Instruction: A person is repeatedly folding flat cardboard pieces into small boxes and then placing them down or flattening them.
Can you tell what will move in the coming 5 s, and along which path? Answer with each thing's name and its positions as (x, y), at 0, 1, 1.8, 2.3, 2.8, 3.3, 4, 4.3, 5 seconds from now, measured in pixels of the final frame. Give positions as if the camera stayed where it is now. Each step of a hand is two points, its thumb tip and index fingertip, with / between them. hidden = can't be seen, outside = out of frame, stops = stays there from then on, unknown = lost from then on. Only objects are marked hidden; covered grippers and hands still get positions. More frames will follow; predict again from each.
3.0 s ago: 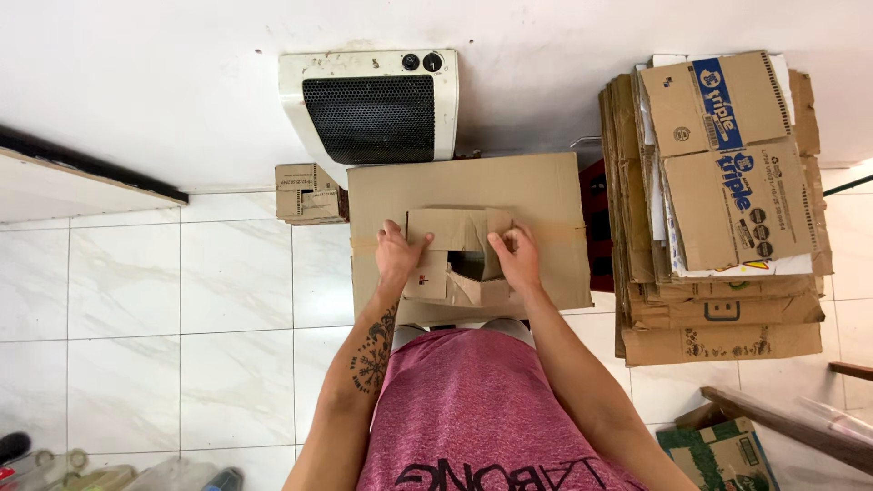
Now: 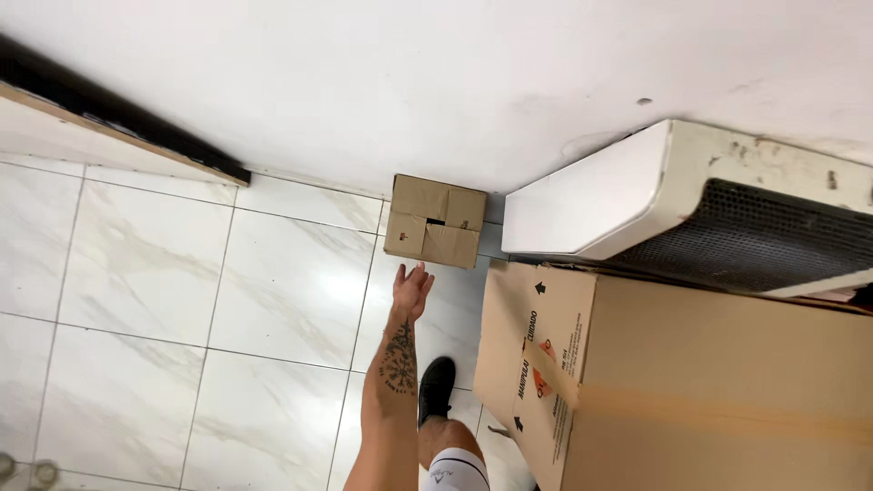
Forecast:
left hand: (421, 258)/(401, 265) (680, 456)/(636, 401) outside outside outside (830, 469)/(822, 434) (653, 453)/(653, 413) (632, 389)/(632, 352) (725, 391)/(659, 348)

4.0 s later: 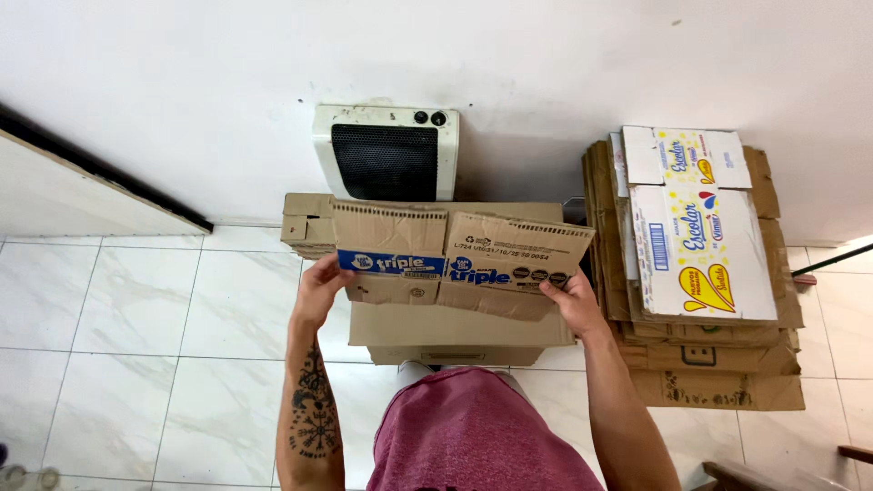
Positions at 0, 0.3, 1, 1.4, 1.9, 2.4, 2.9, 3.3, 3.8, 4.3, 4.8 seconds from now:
brown cardboard box with blue 'triple' print: (457, 259) (443, 240) (451, 252) (456, 250) (462, 244) (452, 251) (461, 258) (469, 263) (468, 264) (479, 263) (479, 263)
left hand: (354, 271)/(351, 251) (366, 257)/(364, 237) (379, 230)/(366, 227) (382, 231)/(364, 233) (402, 237)/(389, 226) (393, 222)/(403, 208) (411, 228)/(422, 215) (443, 239)/(436, 238) (437, 238)/(416, 218) (435, 248)/(434, 227) (477, 253)/(445, 233)
right hand: (540, 282)/(551, 250) (523, 273)/(538, 244) (519, 275)/(534, 256) (520, 278)/(544, 260) (504, 293)/(526, 258) (498, 313)/(506, 306) (490, 290)/(495, 269) (466, 259)/(507, 236) (494, 256)/(514, 257) (532, 253)/(538, 252) (507, 257)/(522, 261)

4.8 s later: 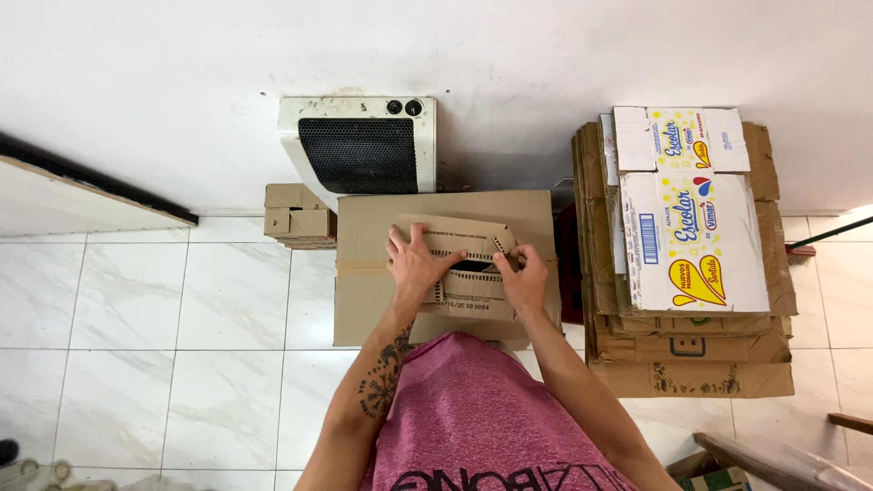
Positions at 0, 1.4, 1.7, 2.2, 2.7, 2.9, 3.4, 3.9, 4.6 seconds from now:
brown cardboard box with blue 'triple' print: (461, 267) (473, 253) (472, 283) (478, 282) (478, 266) (478, 270) (481, 284) (484, 286) (474, 279)
left hand: (462, 252)/(428, 230) (389, 270)/(391, 254) (424, 290)/(408, 272) (439, 291)/(427, 258) (471, 261)/(452, 268) (438, 216)/(443, 262) (449, 241)/(445, 257) (445, 259)/(435, 259) (439, 284)/(424, 262)
right hand: (494, 253)/(510, 255) (504, 294)/(527, 253) (505, 326)/(506, 298) (494, 285)/(509, 236) (477, 275)/(510, 228) (484, 275)/(514, 243) (501, 269)/(519, 268) (545, 269)/(541, 276) (501, 282)/(523, 279)

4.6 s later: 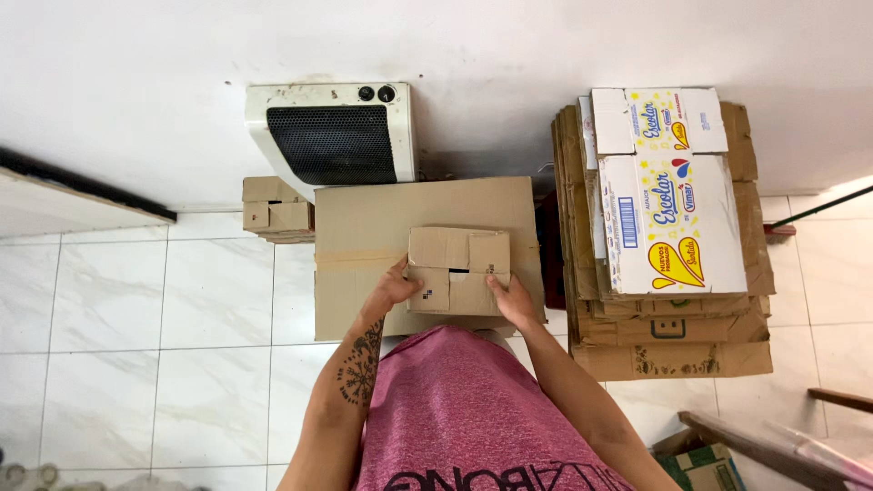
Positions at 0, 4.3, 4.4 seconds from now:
brown cardboard box with blue 'triple' print: (458, 270) (256, 194) (256, 194)
white 'Escolar' cardboard box: (666, 191) (641, 175) (642, 175)
left hand: (424, 276)/(409, 254) (606, 215)/(567, 197) (607, 213)/(567, 195)
right hand: (485, 273)/(508, 269) (552, 478)/(545, 471) (552, 478)/(545, 471)

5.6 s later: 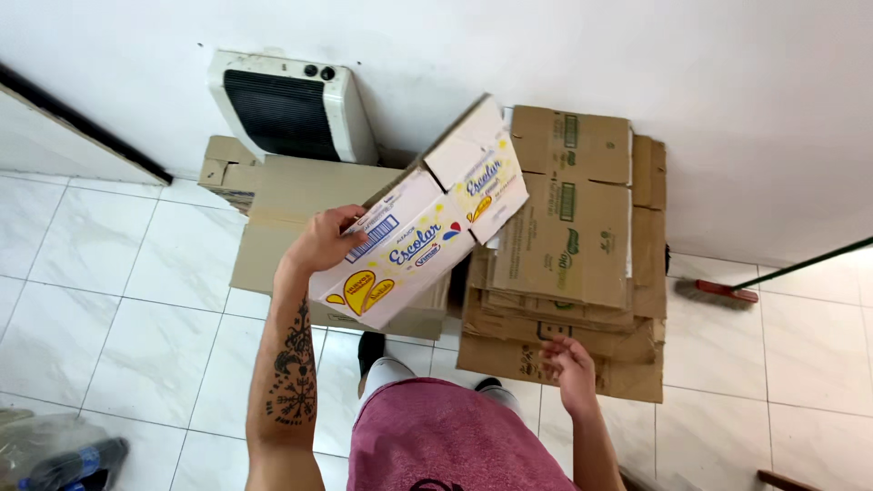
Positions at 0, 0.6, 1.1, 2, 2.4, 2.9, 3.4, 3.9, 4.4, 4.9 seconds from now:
white 'Escolar' cardboard box: (423, 221) (319, 230) (314, 225) (346, 236) (335, 238) (336, 237) (352, 250) (358, 249) (351, 247) (358, 255)
left hand: (365, 235)/(373, 225) (276, 240)/(292, 237) (275, 237)/(285, 236) (282, 225)/(286, 216) (258, 235)/(279, 201) (274, 223)/(297, 191) (310, 218)/(315, 207) (314, 215)/(313, 222) (318, 230)/(319, 210) (320, 234)/(303, 214)
right hand: (556, 360)/(551, 340) (372, 240)/(399, 209) (368, 247)/(386, 243) (367, 275)/(377, 263) (382, 289)/(387, 285) (369, 287)/(381, 274) (384, 245)/(415, 238) (413, 240)/(419, 251) (397, 238)/(414, 248) (387, 236)/(435, 237)

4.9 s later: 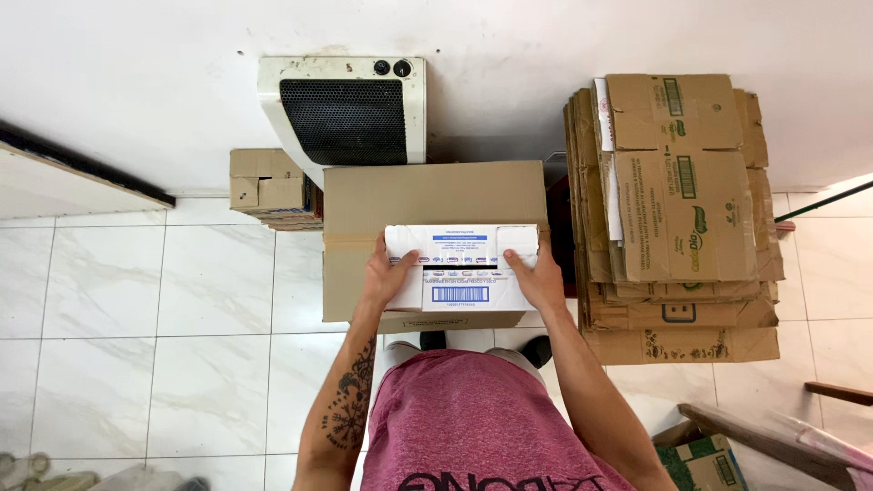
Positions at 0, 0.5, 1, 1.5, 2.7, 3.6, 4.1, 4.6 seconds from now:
white 'Escolar' cardboard box: (461, 267) (454, 222) (454, 258) (447, 256) (452, 262) (449, 260) (452, 264) (450, 267)
left hand: (415, 251)/(383, 231) (348, 242)/(352, 229) (396, 263)/(370, 237) (379, 248)/(392, 206) (403, 230)/(376, 223) (484, 283)/(475, 267) (502, 297)/(494, 288) (495, 300)/(494, 293)
right hand: (501, 245)/(538, 234) (510, 261)/(542, 227) (508, 291)/(542, 249) (506, 306)/(516, 302) (503, 253)/(512, 260) (514, 243)/(517, 253) (507, 237)/(520, 250) (484, 254)/(515, 252)

